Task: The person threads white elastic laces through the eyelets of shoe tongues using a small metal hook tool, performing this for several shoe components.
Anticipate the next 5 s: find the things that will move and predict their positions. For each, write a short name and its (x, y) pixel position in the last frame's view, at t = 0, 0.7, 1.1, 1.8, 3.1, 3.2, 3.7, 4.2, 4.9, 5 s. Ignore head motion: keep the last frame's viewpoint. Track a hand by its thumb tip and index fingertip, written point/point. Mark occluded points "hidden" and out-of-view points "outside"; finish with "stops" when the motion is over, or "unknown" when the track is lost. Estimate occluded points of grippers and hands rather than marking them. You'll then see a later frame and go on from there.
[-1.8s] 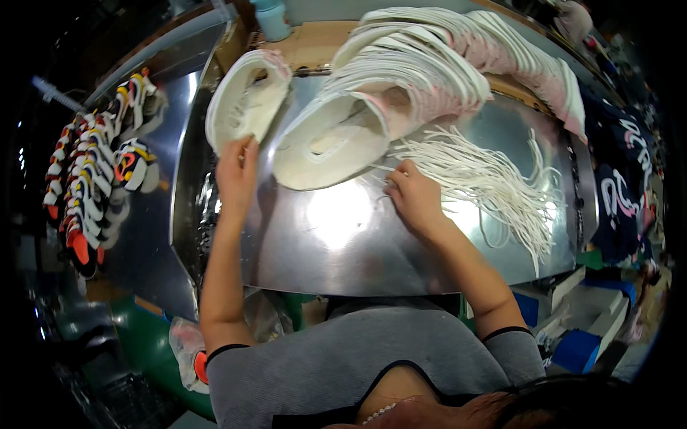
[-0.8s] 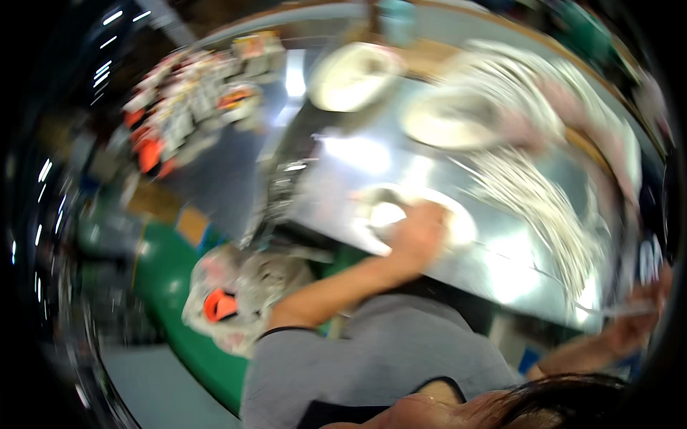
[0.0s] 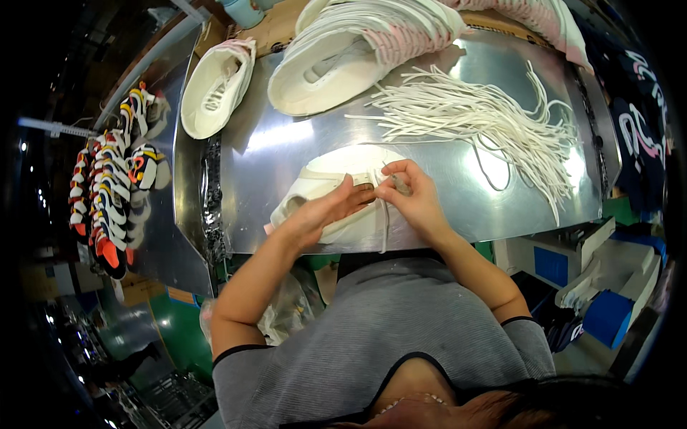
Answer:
white shoe upper with pink heel tab: (338, 193) (352, 199) (356, 206) (346, 151) (361, 179) (361, 179) (369, 180) (373, 187) (387, 185) (387, 188)
white elastic lace: (381, 198) (390, 216) (392, 193) (372, 182) (406, 163) (407, 174) (415, 184) (410, 202) (407, 211) (405, 212)
small metal hook tool: (399, 184) (410, 204) (399, 185) (440, 168) (417, 170) (426, 177) (415, 197) (443, 217) (459, 176) (456, 180)
left hand: (349, 171)/(374, 179) (377, 195)/(379, 183) (388, 206)/(385, 181) (360, 186)/(365, 170) (398, 183)/(390, 184) (397, 182)/(389, 184) (398, 184)/(390, 184) (389, 210)/(396, 196) (394, 188)/(394, 185) (396, 191)/(399, 186)
right hand: (377, 193)/(382, 176) (404, 207)/(406, 195) (399, 194)/(401, 182) (421, 170)/(418, 161) (407, 173)/(414, 159) (418, 184)/(424, 174) (420, 200)/(423, 199) (441, 216)/(446, 202) (434, 180)/(442, 164) (433, 185)/(441, 171)

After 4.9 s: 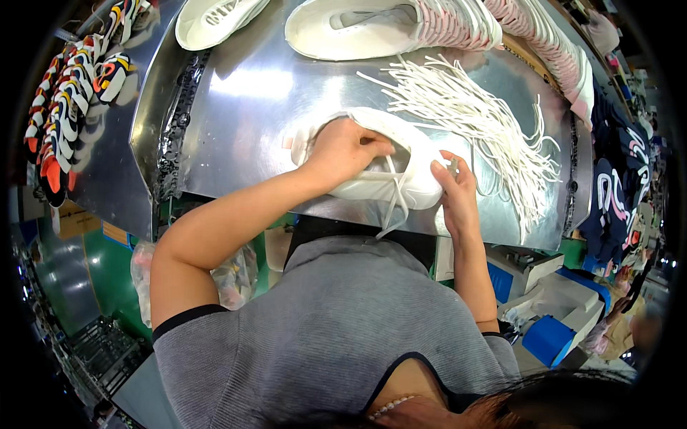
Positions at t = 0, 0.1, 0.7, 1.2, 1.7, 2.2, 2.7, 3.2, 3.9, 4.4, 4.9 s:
white shoe upper with pink heel tab: (370, 157) (370, 160) (388, 150) (413, 145) (362, 152) (366, 151) (380, 158) (375, 156) (384, 160) (383, 157) (381, 153)
white elastic lace: (394, 188) (392, 188) (284, 123) (454, 180) (393, 184) (396, 185) (395, 197) (399, 188) (409, 186) (400, 185) (398, 168)
small metal hook tool: (452, 168) (448, 171) (476, 168) (478, 185) (422, 158) (418, 164) (418, 155) (418, 146) (437, 139) (406, 197) (404, 198)
left hand: (388, 160)/(386, 157) (390, 164)/(391, 160) (156, 107)/(152, 108) (428, 160)/(429, 155) (370, 142)/(362, 152) (385, 153)/(381, 142) (389, 162)/(392, 152) (393, 162)/(391, 143) (381, 189)/(382, 183) (384, 180)/(376, 169) (382, 192)/(386, 180)
right hand: (429, 164)/(436, 152) (426, 168)/(433, 159) (456, 158)/(465, 153) (456, 178)/(459, 167) (408, 157)/(409, 139) (408, 167)/(415, 155) (396, 169)/(404, 166) (416, 150)/(417, 138) (432, 146)/(436, 134) (402, 201)/(407, 194) (393, 186)/(398, 186)

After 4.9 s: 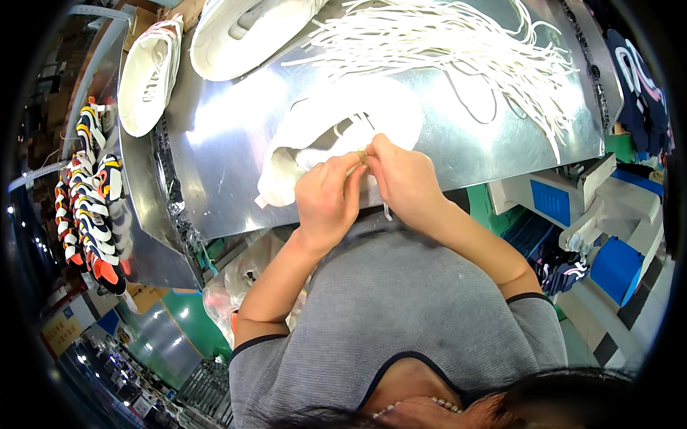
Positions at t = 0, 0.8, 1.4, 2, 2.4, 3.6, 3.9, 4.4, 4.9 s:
white shoe upper with pink heel tab: (339, 134) (361, 160) (349, 168) (351, 169) (358, 152) (380, 127) (365, 121) stops
white elastic lace: (367, 139) (381, 180) (376, 172) (381, 175) (364, 167) (409, 147) (406, 161) (394, 123) (396, 124)
small metal hook tool: (386, 169) (384, 171) (377, 143) (384, 155) hidden (426, 172) (426, 216) (413, 133) (427, 155)
left hand: (361, 172)/(355, 160) (363, 197)/(368, 193) (366, 165)/(337, 128) (368, 161)/(345, 134) (351, 156)/(343, 128) (392, 169)/(383, 157) (374, 148)/(373, 127) (387, 151)/(377, 132) (387, 144)/(373, 135)
right hand: (370, 161)/(377, 157) (384, 184)/(381, 177) (373, 153)/(369, 138) (386, 161)/(397, 154) (365, 160)/(368, 146) (414, 174)/(416, 169) (407, 222)/(401, 214) (396, 130)/(394, 115) (420, 163)/(427, 150)

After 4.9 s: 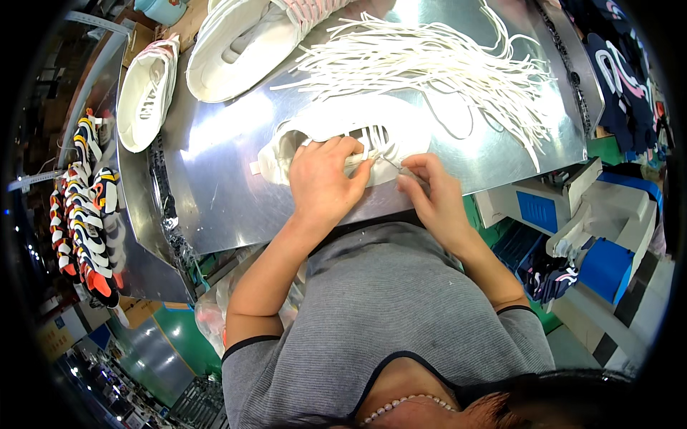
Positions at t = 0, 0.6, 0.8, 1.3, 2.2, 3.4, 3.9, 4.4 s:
white shoe upper with pink heel tab: (343, 140) (337, 154) (338, 162) (336, 165) (340, 180) (340, 172) (334, 180) (340, 175)
white elastic lace: (376, 143) (375, 158) (374, 162) (368, 194) (371, 181) (352, 185) (363, 181) (356, 185)
small metal hook tool: (406, 172) (381, 177) (380, 179) (378, 185) (400, 142) hidden (391, 151) (374, 176)
left hand: (367, 162)/(355, 154) (360, 182)/(355, 171) (365, 191)/(360, 181) (353, 198)/(358, 192) (355, 197)/(350, 172) (342, 173)/(335, 153) (347, 174)/(327, 140) (349, 168)/(340, 140)
right hand: (399, 180)/(406, 166) (380, 178)/(386, 168) (377, 180)/(381, 169) (384, 191)/(373, 178) (375, 158)/(371, 145) (351, 169)/(358, 159) (377, 155)/(376, 143) (369, 182)/(362, 172)

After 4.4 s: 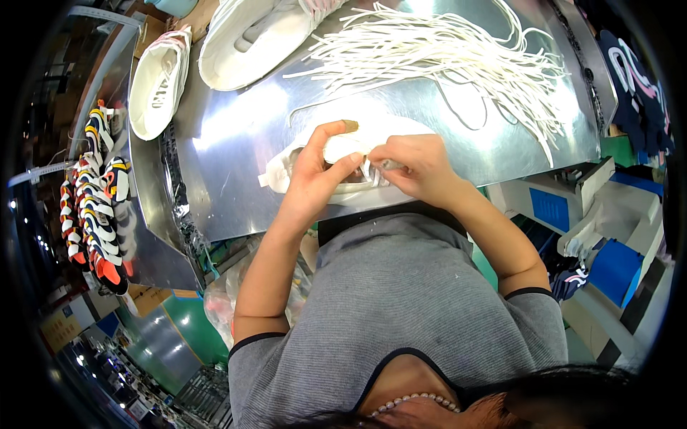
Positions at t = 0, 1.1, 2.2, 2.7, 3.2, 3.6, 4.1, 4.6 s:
white shoe upper with pink heel tab: (352, 163) (360, 167) (360, 165) (367, 167) (367, 175) (364, 177) (363, 177) (363, 166)
white elastic lace: (368, 173) (385, 168) (385, 170) (388, 172) (393, 177) (389, 177) (385, 177) (381, 165)
small metal hook tool: (386, 164) hidden (396, 197) (387, 196) (425, 156) (417, 144) (414, 148) (406, 167)
left hand: (361, 156)/(353, 128) (370, 200)/(364, 182) (371, 199)/(362, 185) (373, 203)/(370, 189) (376, 208)/(373, 191) (357, 195)/(371, 186) (347, 195)/(353, 186) (370, 192)/(362, 167)
right hand: (381, 170)/(374, 160) (391, 193)/(384, 184) (392, 204)/(398, 196) (391, 201)/(397, 196) (412, 159)/(417, 154) (408, 153)/(412, 149) (404, 153)/(411, 148) (399, 175)/(399, 163)

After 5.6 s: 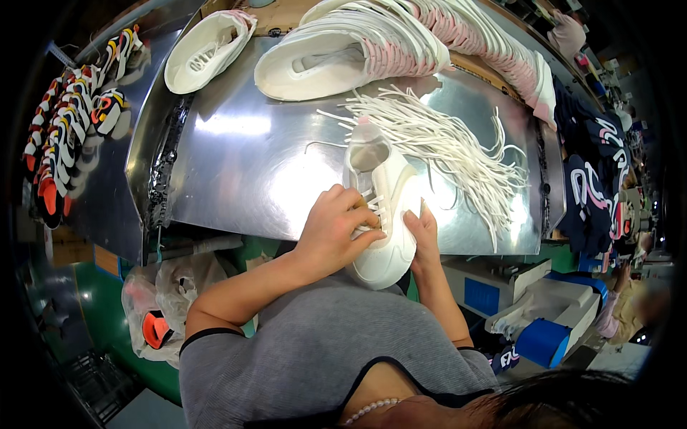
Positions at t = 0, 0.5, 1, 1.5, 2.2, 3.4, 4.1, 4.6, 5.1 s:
white shoe upper with pink heel tab: (381, 209) (374, 209) (375, 211) (378, 203) (340, 178) (227, 43) (233, 27) stops
white shoe upper with pink heel tab: (312, 64) (312, 64) (312, 64) (312, 64) (312, 64) (312, 64) (291, 57) (296, 154) (282, 176)
white elastic lace: (375, 214) (369, 221) (382, 228) (376, 219) (349, 200) (226, 47) (226, 35) stops
white elastic lace: hidden hidden hidden hidden hidden hidden (379, 163) (415, 260) (322, 196)
small metal hook tool: hidden hidden hidden hidden (378, 200) (370, 184) (409, 203) (458, 228) (341, 170)
left hand: (377, 236)/(375, 225) (369, 247)/(363, 242) (348, 211)/(343, 188) (342, 219)/(352, 203) (317, 202)/(327, 183) (221, 76)/(233, 57) (225, 60)/(218, 57) (321, 184)/(318, 155) (302, 154)/(307, 172)
right hand: (405, 210)/(401, 196) (394, 219)/(388, 200) (411, 218)/(390, 200) (419, 214)/(422, 201) (363, 197)/(366, 189) (366, 186)/(366, 176) (340, 186)/(341, 178) (450, 241)/(438, 225) (324, 169)/(321, 169)

